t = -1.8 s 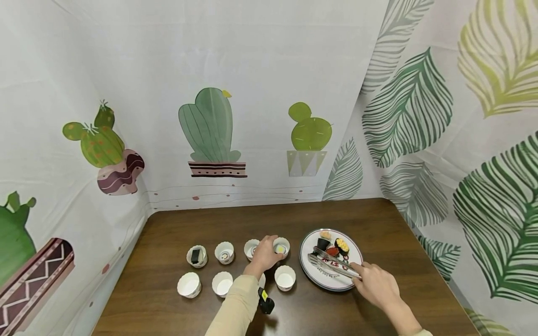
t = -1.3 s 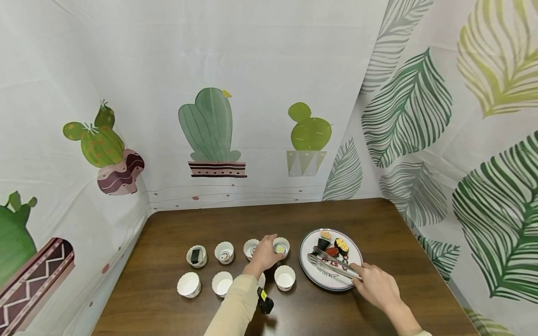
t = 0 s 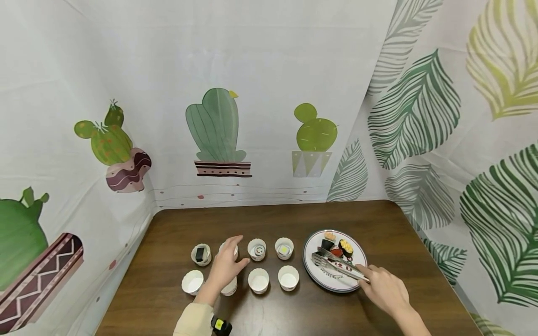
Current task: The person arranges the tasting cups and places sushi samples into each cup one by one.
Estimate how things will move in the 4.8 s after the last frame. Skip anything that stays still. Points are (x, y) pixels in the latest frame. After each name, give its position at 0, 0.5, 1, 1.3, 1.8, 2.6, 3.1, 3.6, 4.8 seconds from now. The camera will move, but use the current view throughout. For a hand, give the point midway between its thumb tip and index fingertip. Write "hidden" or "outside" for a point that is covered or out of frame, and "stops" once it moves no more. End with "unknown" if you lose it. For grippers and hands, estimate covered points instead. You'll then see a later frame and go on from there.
metal tongs: (340, 265) (340, 264) (340, 263) (340, 262) (339, 262) (328, 258) (313, 256) (293, 256) (250, 260)
rice ball with seaweed: (321, 255) (321, 253) (321, 252) (320, 251) (319, 250) (308, 249) (291, 248) (270, 250) (227, 258)
left hand: (247, 249) (217, 256) (199, 273) (196, 280) (194, 283) stops
right hand: (360, 274) (361, 274) (362, 272) (362, 272) (361, 272) (349, 267) (333, 263) (314, 261) (271, 262)

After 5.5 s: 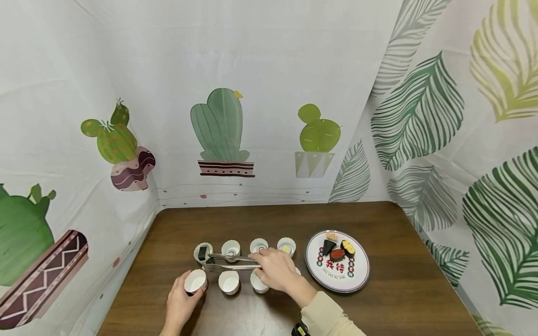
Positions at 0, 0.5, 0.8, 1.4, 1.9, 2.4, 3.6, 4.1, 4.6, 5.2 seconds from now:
metal tongs: (234, 262) (223, 273) (221, 274) (218, 277) (218, 278) (219, 279) (248, 271) (270, 268) (293, 263) (323, 261)
rice ball with seaweed: (211, 262) (201, 274) (200, 275) (196, 279) stops
right hand: (254, 263) (243, 272) (241, 273) (237, 276) (237, 276) (239, 277) (265, 272) (289, 273) (312, 271) (341, 270)

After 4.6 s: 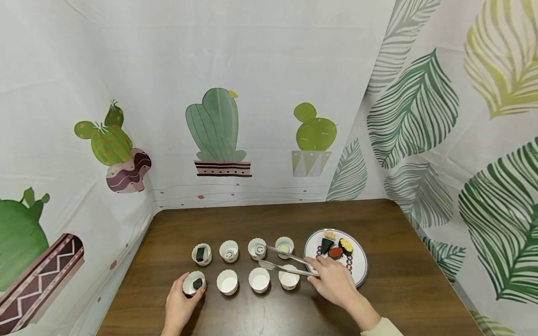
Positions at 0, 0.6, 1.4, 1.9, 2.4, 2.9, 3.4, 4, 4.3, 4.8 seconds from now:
metal tongs: (291, 262) (321, 260) (349, 259) (356, 260) (357, 261) stops
right hand: (310, 270) (339, 268) (369, 268) (377, 268) (378, 269) stops

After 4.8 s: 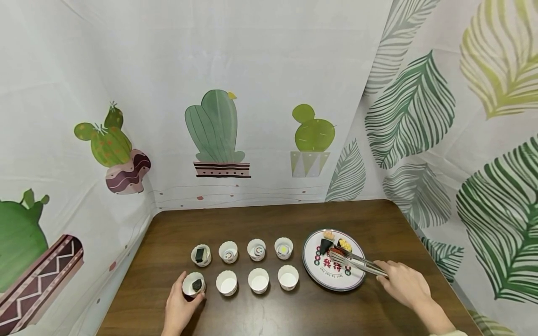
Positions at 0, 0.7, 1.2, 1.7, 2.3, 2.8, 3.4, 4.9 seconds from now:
metal tongs: (358, 262) (358, 262) (357, 262) (354, 261) (353, 260) (347, 259) (331, 256) (273, 263)
red roe sushi: (337, 252) (337, 252) (336, 252) (334, 250) (332, 250) (325, 249) (309, 247) (251, 260)
left hand: (194, 285) (196, 275) (213, 273) (227, 277) (229, 280) stops
right hand: (380, 272) (380, 270) (378, 270) (376, 270) (375, 270) (369, 267) (352, 262) (294, 264)

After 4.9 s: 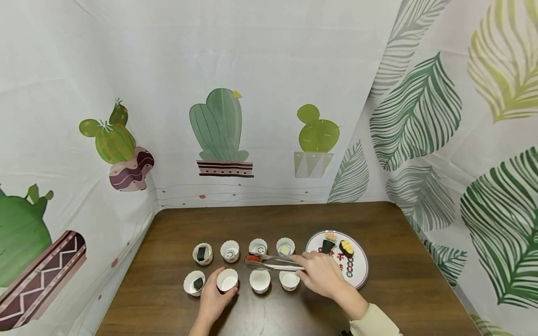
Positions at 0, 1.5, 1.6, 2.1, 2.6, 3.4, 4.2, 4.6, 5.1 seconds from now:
metal tongs: (276, 263) (248, 275) (248, 275) (250, 274) (260, 272) (299, 262) (348, 261) (360, 259) (366, 259)
red roe sushi: (253, 259) (227, 275) (227, 275) (228, 280) stops
right hand: (297, 265) (267, 275) (267, 275) (269, 274) (279, 274) (317, 270) (366, 272) (379, 271) (384, 272)

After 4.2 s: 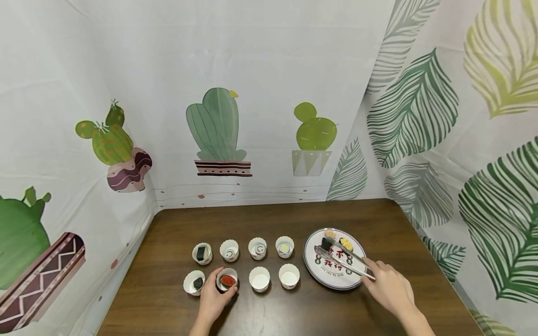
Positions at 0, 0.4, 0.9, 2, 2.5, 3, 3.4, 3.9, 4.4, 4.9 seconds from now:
metal tongs: (347, 259) (359, 256) (364, 256) (363, 258) (364, 258) (365, 258) (365, 258) (363, 256) (353, 255) (340, 256)
yellow corn sushi: (346, 245) (346, 245) (346, 245) (345, 245) (346, 245) (346, 246) (345, 246) (342, 243) (333, 243) (319, 244)
right hand: (365, 269) (377, 268) (383, 269) (383, 269) (384, 270) (385, 269) (385, 269) (383, 266) (375, 265) (361, 265)

